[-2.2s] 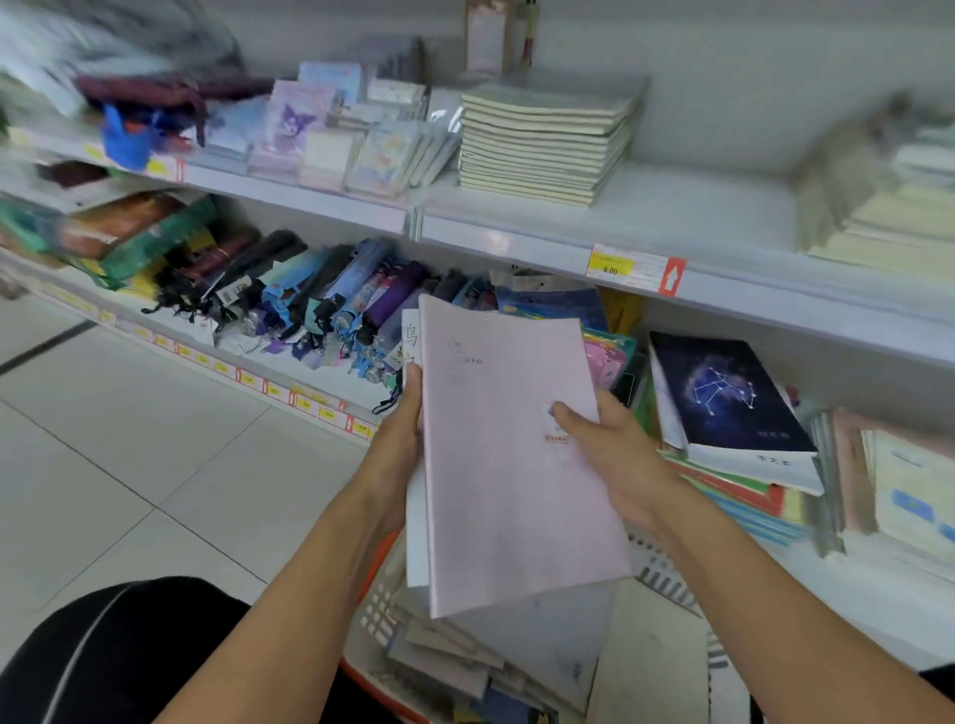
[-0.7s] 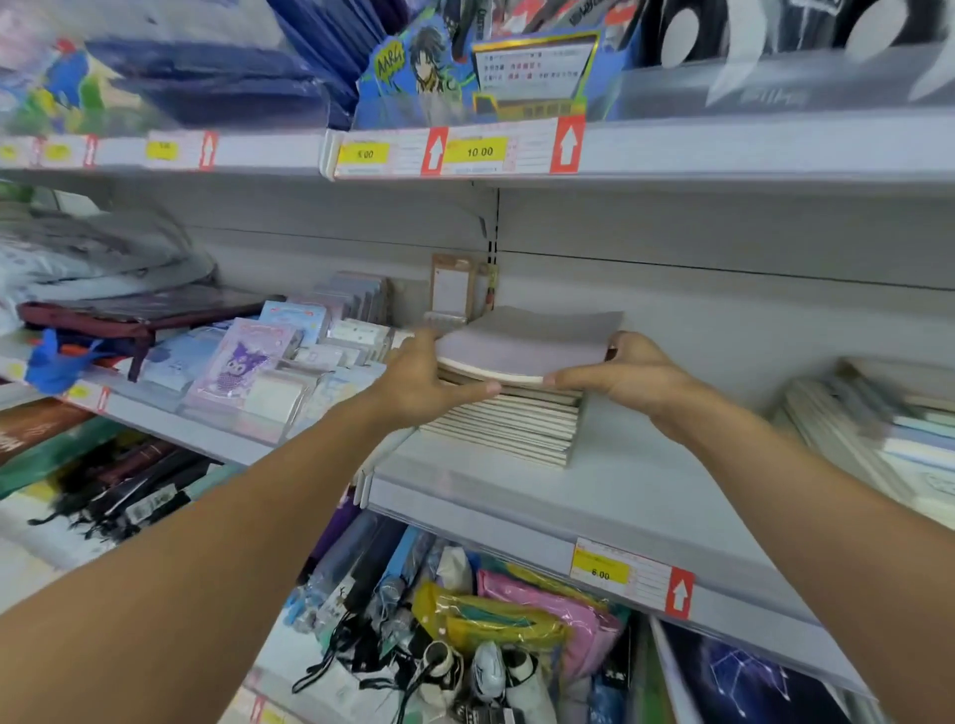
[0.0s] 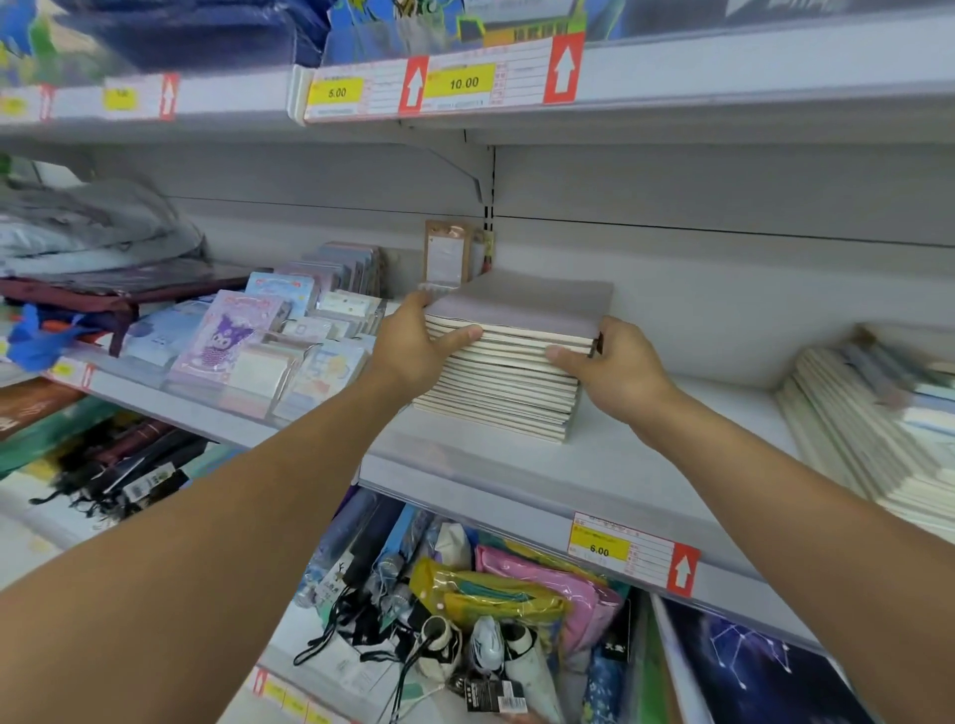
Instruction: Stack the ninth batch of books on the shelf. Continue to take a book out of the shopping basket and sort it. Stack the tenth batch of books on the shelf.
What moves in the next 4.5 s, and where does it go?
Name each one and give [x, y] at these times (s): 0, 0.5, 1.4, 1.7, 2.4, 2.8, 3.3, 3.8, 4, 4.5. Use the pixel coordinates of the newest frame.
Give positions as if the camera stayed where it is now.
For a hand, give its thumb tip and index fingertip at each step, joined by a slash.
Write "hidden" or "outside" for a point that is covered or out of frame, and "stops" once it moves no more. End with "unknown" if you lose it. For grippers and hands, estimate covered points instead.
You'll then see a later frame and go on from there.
large pink-covered notebooks: [522, 305] [517, 308] hidden hidden [495, 359] hidden hidden hidden hidden hidden
large white notebook: hidden hidden outside outside outside [478, 439] [520, 288] [515, 290] [519, 286] hidden
left hand: [477, 323]/[439, 295] [467, 336]/[415, 295] outside outside outside [391, 458]/[408, 453] [452, 329]/[413, 315] [435, 306]/[416, 301] [434, 309]/[414, 293] outside
right hand: [542, 345]/[554, 334] [562, 342]/[588, 314] outside outside outside/[483, 663] [583, 453]/[559, 429] [546, 336]/[566, 313] [546, 330]/[562, 324] [552, 320]/[588, 311] outside

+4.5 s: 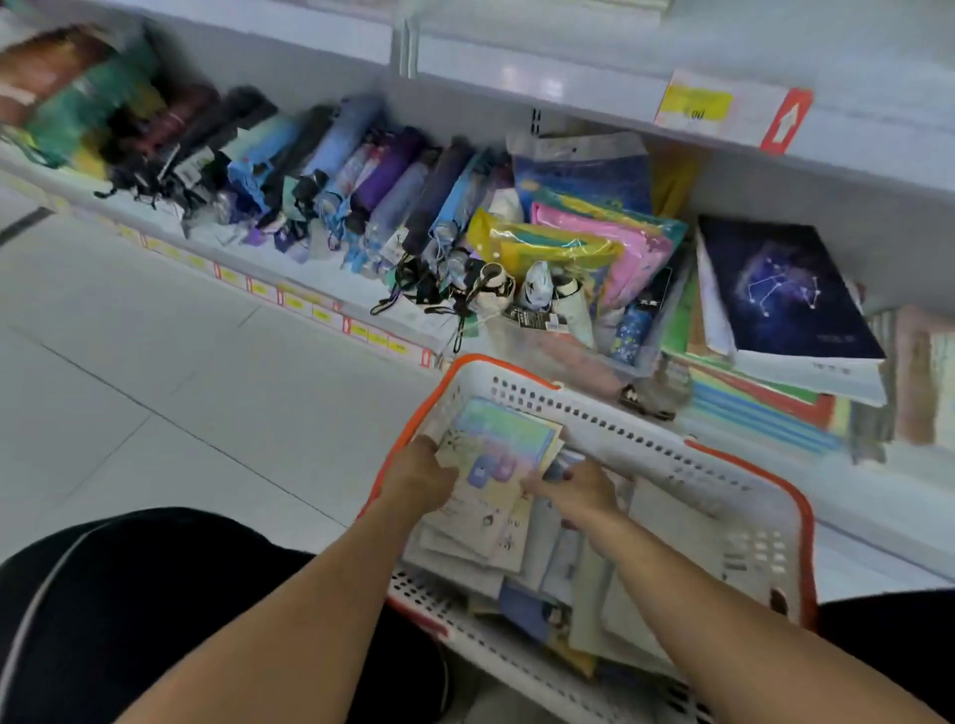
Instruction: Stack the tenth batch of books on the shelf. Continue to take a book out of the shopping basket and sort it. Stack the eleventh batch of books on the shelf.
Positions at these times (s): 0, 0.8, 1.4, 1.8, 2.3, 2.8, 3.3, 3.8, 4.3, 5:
rainbow booklet with blue and purple figures: [489, 466] [536, 470] [426, 372] [425, 374] [442, 255] [393, 120] hidden hidden hidden hidden
blue booklet with three bunnies: hidden [474, 441] [490, 473] [547, 490] [579, 280] [532, 160] outside outside outside outside
pink and yellow illustrated booklet: hidden hidden hidden hidden [669, 715] [669, 715] hidden hidden hidden [543, 505]
left hand: [454, 464]/[436, 452] [508, 456]/[487, 465] [416, 420]/[417, 417] [419, 420]/[423, 414] [451, 293]/[481, 323] [466, 242]/[488, 265] outside outside outside [508, 512]/[492, 503]
right hand: [520, 479]/[548, 489] [571, 487]/[567, 479] [491, 496]/[518, 493] [591, 487]/[587, 496] [642, 288]/[631, 311] [625, 182]/[597, 157] outside outside outside [553, 504]/[578, 517]

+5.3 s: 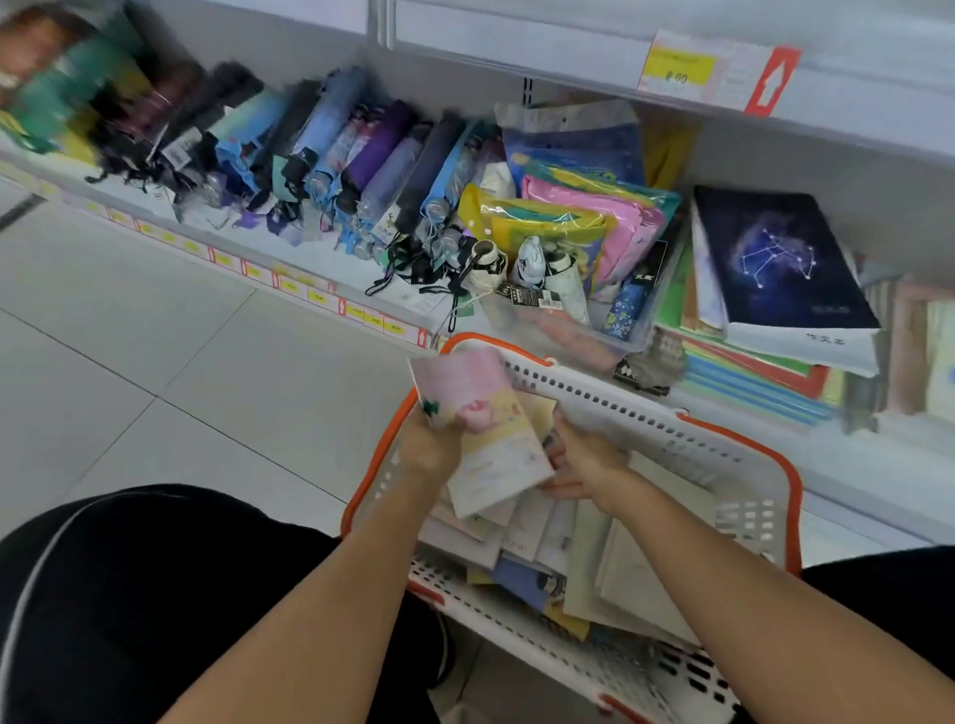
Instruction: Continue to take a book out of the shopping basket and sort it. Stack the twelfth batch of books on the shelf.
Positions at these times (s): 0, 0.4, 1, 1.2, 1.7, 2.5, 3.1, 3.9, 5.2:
pink and yellow illustrated booklet: [480, 428] [427, 432] [452, 407] [509, 440] hidden hidden hidden hidden hidden
yellow booklet with two koalas: [534, 418] [500, 448] [557, 327] [523, 313] outside outside outside outside outside
green booklet with brown bear: hidden hidden [528, 500] [528, 500] [528, 500] [528, 500] [528, 500] [528, 500] [418, 389]
blue booklet with three bunnies: hidden hidden [440, 504] [440, 504] [440, 504] [440, 504] [440, 504] [440, 504] [488, 461]
left hand: [460, 421]/[450, 400] [408, 420]/[407, 423] [455, 371]/[459, 360] [443, 286]/[472, 304] outside outside outside outside [390, 421]/[393, 406]
right hand: [547, 415]/[542, 455] [510, 467]/[524, 467] [618, 338]/[614, 345] [584, 317]/[576, 307] outside outside outside outside [494, 471]/[522, 477]

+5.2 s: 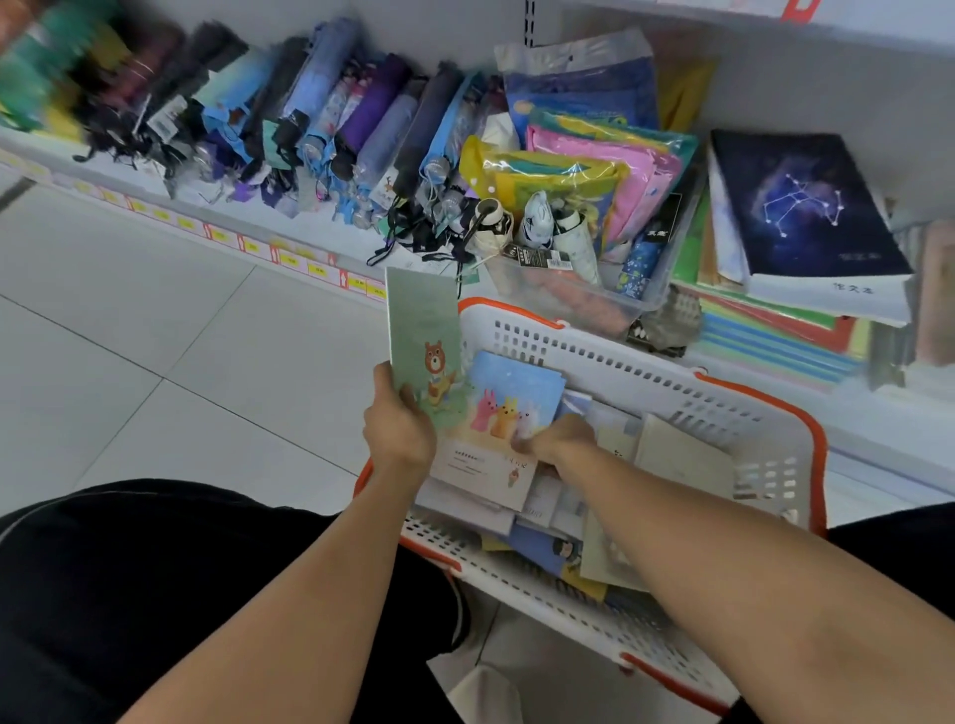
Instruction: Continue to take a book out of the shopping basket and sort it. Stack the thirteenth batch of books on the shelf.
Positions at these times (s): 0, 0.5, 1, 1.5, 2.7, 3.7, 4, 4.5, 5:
green booklet with brown bear: [425, 351] [471, 318] [424, 113] hidden hidden hidden hidden hidden hidden
blue booklet with three bunnies: [500, 427] [593, 308] [539, 160] outside outside hidden hidden hidden hidden
blue booklet with three bunnies: hidden [482, 447] [482, 447] hidden hidden [502, 418] [505, 420] [530, 405] [434, 366]
left hand: [399, 389]/[400, 374] [442, 345]/[454, 331] [492, 234]/[478, 160] outside outside [476, 420]/[449, 407] [479, 460]/[450, 435] [509, 409]/[497, 439] [409, 386]/[416, 395]
right hand: [506, 438]/[535, 443] [640, 295]/[620, 292] [603, 154]/[599, 93] outside outside [549, 414]/[588, 437] [503, 440]/[531, 453] [568, 428]/[559, 425] [543, 460]/[569, 469]

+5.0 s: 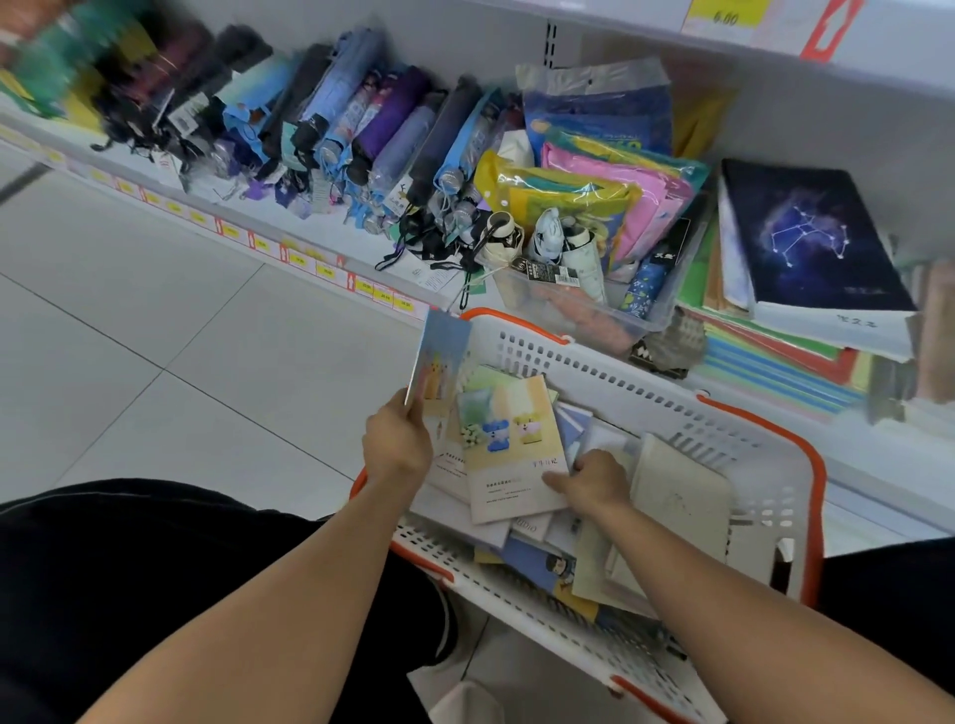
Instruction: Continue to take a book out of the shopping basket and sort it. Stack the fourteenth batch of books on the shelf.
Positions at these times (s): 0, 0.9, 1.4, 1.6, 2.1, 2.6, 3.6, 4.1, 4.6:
yellow booklet with two koalas: [512, 448] [518, 160] outside outside outside outside outside stops
green booklet with pink figures: hidden [492, 461] hidden hidden hidden hidden hidden [494, 433] [531, 440]
left hand: [411, 392]/[417, 401] [474, 157]/[468, 123] outside outside outside outside outside [466, 447]/[445, 435] [521, 458]/[503, 461]
right hand: [540, 475]/[566, 485] [603, 205]/[597, 158] outside outside outside outside outside [510, 440]/[550, 456] [549, 462]/[551, 448]

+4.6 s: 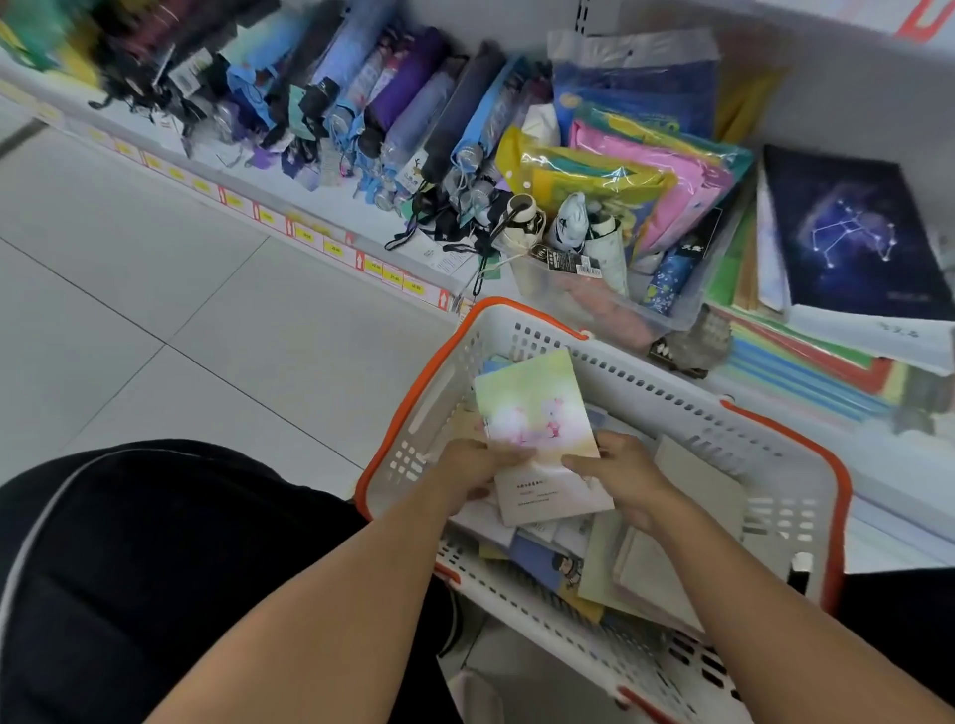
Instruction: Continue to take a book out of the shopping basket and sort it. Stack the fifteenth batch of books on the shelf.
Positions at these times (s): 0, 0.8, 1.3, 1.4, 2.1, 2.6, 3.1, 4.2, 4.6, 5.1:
green booklet with pink figures: [542, 436] [466, 337] [598, 136] [601, 61] hidden hidden hidden hidden hidden hidden
blue booklet with three bunnies: [475, 418] [546, 395] [498, 198] [484, 152] outside outside outside hidden hidden hidden
rainbow booklet with blue and purple figures: hidden [498, 519] [498, 519] [498, 519] hidden hidden hidden [503, 426] [505, 430] [540, 455]
left hand: [533, 458]/[514, 459] [434, 378]/[448, 356] [477, 213]/[469, 182] [455, 162]/[446, 122] outside outside outside [473, 427]/[457, 419] [471, 451]/[450, 441] [530, 499]/[472, 478]
right hand: [562, 463]/[564, 448] [596, 390]/[584, 382] [580, 218]/[583, 237] [586, 166]/[591, 153] outside outside outside [516, 424]/[538, 438] [535, 444]/[552, 456] [560, 469]/[565, 458]

